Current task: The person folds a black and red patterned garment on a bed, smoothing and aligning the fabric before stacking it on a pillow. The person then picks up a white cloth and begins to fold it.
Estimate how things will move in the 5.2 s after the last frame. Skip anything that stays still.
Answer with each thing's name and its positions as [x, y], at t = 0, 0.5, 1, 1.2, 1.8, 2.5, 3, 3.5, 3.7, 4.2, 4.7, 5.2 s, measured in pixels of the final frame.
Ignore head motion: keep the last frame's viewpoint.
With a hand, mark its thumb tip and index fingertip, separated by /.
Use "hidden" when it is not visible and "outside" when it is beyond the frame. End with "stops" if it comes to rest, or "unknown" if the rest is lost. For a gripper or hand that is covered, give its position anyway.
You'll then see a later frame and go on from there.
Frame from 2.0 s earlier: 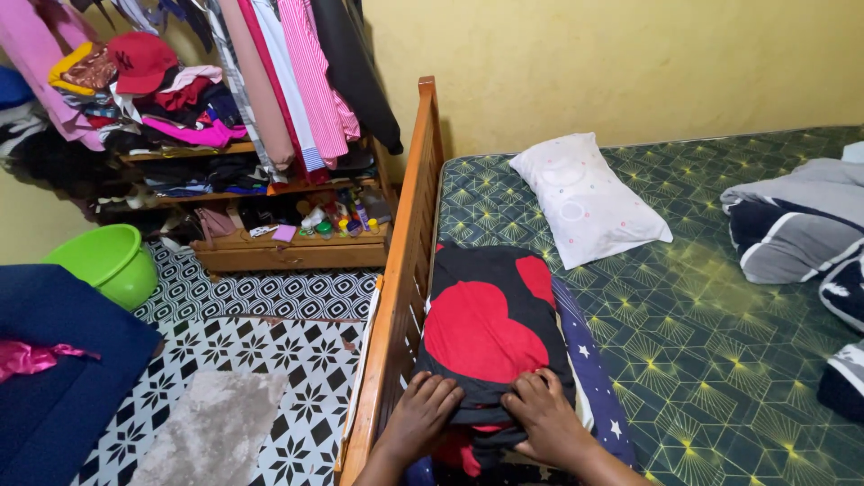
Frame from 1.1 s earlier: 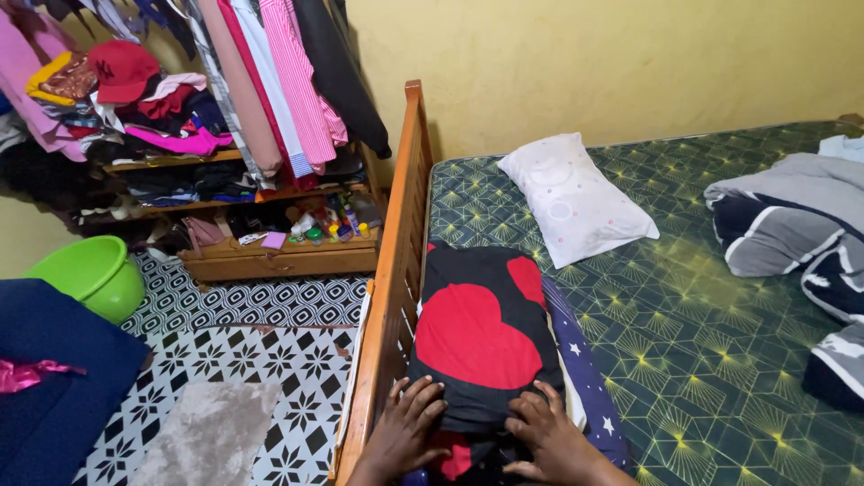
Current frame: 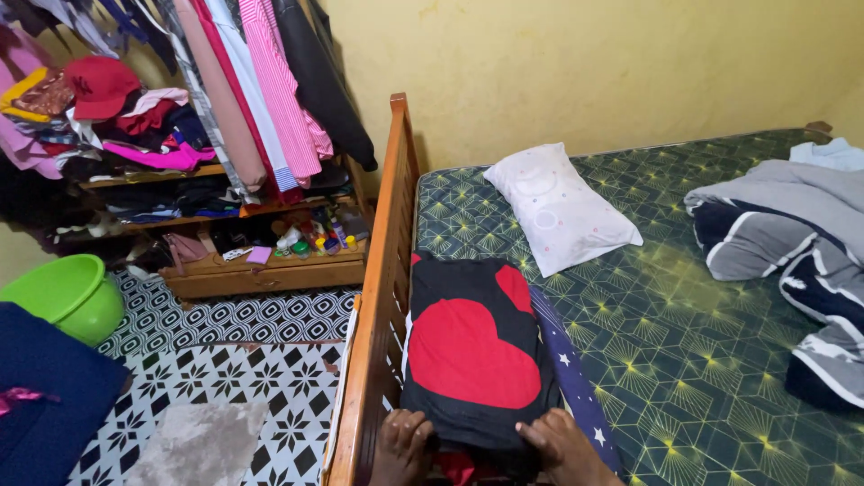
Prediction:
left hand: [433, 445]/[427, 426] [429, 445]/[431, 424] [451, 463]/[443, 423] [442, 432]/[446, 411] [436, 444]/[438, 431] [482, 417]/[487, 403] [507, 436]/[503, 436] [454, 459]/[468, 439] [461, 442]/[458, 444] [476, 451]/[473, 455] [498, 420]/[499, 408] [463, 467]/[477, 447]
right hand: [535, 454]/[521, 430] [530, 432]/[526, 422] [541, 455]/[528, 425] [537, 438]/[527, 423] [536, 460]/[526, 453] [530, 418]/[527, 406] [537, 424]/[533, 417] [550, 463]/[541, 451] [530, 478]/[532, 447] [535, 414]/[528, 405] [526, 451]/[529, 446] [531, 473]/[537, 467]

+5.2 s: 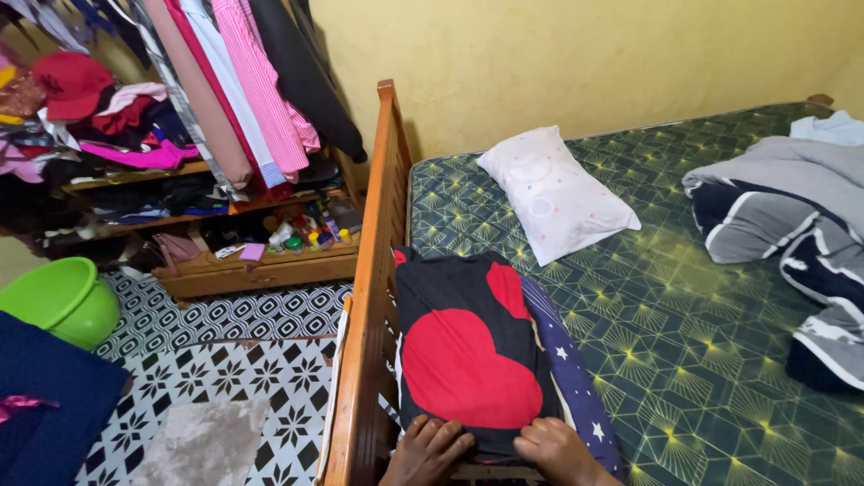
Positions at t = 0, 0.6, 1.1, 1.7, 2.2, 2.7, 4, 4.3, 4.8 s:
black garment with red hearts: [471, 355] [470, 357] [467, 352] [464, 357] [457, 354] [456, 351] [454, 350] [456, 349] [464, 348]
left hand: [459, 456]/[471, 435] [453, 469]/[468, 459] [413, 456]/[418, 431] [405, 447]/[408, 432] [399, 437]/[393, 424] [399, 430]/[392, 415] [417, 463]/[412, 452] [422, 463]/[419, 450] [440, 451]/[426, 436]
right hand: [526, 459]/[531, 453] [536, 460]/[536, 456] [537, 455]/[532, 451] [476, 460]/[445, 423] [458, 459]/[432, 419] [429, 443]/[409, 404] [429, 394]/[406, 364] [440, 425]/[406, 397] [538, 437]/[534, 411]

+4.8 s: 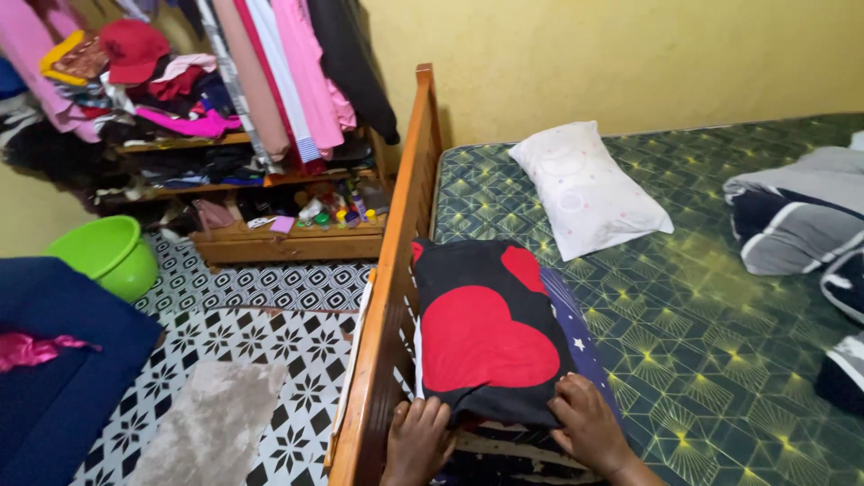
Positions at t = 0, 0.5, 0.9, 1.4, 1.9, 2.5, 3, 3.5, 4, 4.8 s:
black garment with red hearts: [487, 332] [492, 334] [490, 335] [484, 338] [480, 342] [483, 344] [476, 350] [458, 357] [443, 370] [471, 380]
left hand: [456, 428]/[444, 413] [485, 399]/[502, 374] [514, 433]/[536, 397] [551, 419]/[562, 376] [543, 418]/[567, 373] [566, 433]/[587, 399] [492, 434]/[500, 401] [475, 461]/[495, 430] [448, 378]/[431, 345] [481, 426]/[458, 381]
right hand: [555, 427]/[554, 401] [568, 434]/[571, 426] [564, 427]/[565, 402] [575, 419]/[576, 404] [578, 436]/[573, 420] [584, 426]/[580, 415] [481, 387]/[471, 355] [495, 341]/[509, 303] [449, 379]/[438, 346] [465, 310]/[475, 285]

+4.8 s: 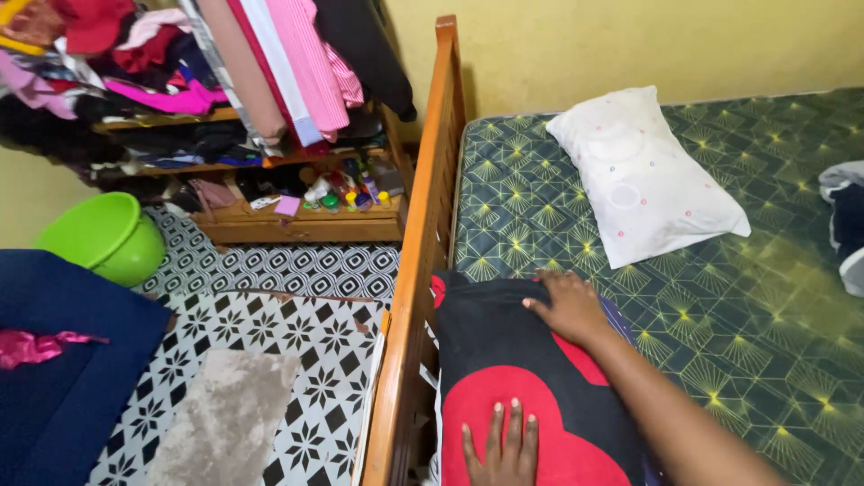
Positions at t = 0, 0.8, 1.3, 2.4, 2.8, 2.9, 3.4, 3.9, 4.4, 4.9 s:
black garment with red hearts: [532, 389] [530, 396] [529, 399] [538, 416] [537, 428] [539, 424] [531, 408] [528, 391] [529, 369] [513, 349]
left hand: [544, 445]/[522, 398] [472, 320]/[472, 309] [472, 323]/[478, 320] [469, 332]/[463, 326] [473, 343]/[453, 347] [468, 341]/[450, 344] [505, 346]/[496, 319] [462, 324]/[450, 310] [447, 312]/[429, 298] [508, 342]/[498, 314]
right hand: [526, 303]/[538, 273] [549, 324]/[544, 308] [543, 325]/[536, 315] [558, 339]/[554, 350] [557, 337]/[557, 346] [561, 336]/[562, 341] [554, 344]/[543, 324] [586, 325]/[575, 318] [603, 316]/[611, 299] [511, 345]/[516, 308]

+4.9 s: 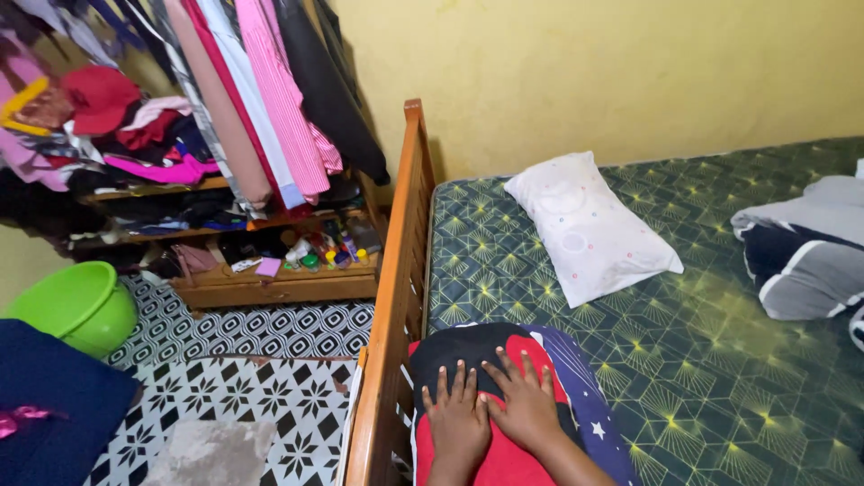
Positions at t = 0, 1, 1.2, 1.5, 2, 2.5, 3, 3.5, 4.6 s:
black garment with red hearts: [489, 402] [495, 447] [498, 455] [500, 462] [498, 446] [494, 434] [492, 441] [485, 442] [478, 477]
left hand: [483, 396]/[471, 370] outside/[417, 443] outside/[423, 447] outside/[433, 458] [498, 438]/[446, 400] [507, 456]/[454, 406] [499, 419]/[485, 381] [434, 428]/[410, 407] outside/[492, 454]
right hand: [486, 398]/[487, 362] [563, 465]/[581, 431] [572, 464]/[580, 434] [575, 451]/[588, 421] [544, 368]/[547, 358] [552, 388]/[544, 380] [502, 410]/[499, 368] [516, 409]/[539, 368] outside/[497, 468]

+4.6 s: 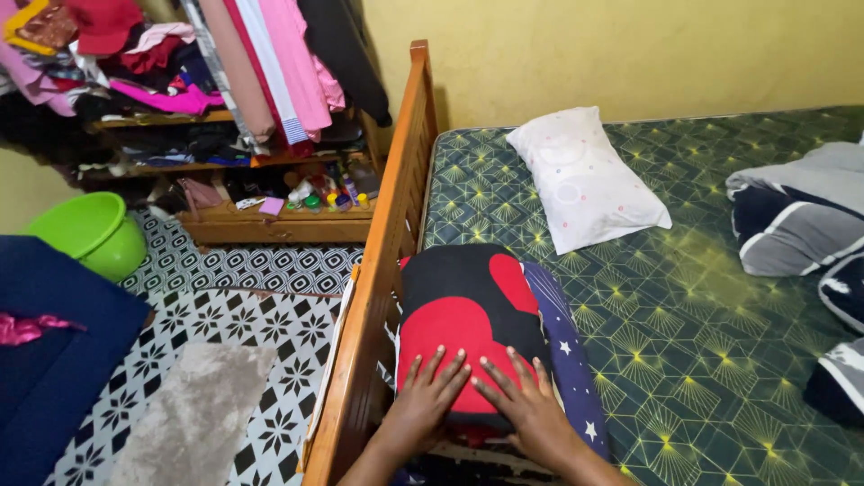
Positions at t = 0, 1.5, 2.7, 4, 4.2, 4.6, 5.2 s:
left hand: [446, 416]/[468, 365] outside outside outside outside outside outside
right hand: [510, 435]/[471, 377] outside outside outside outside outside outside

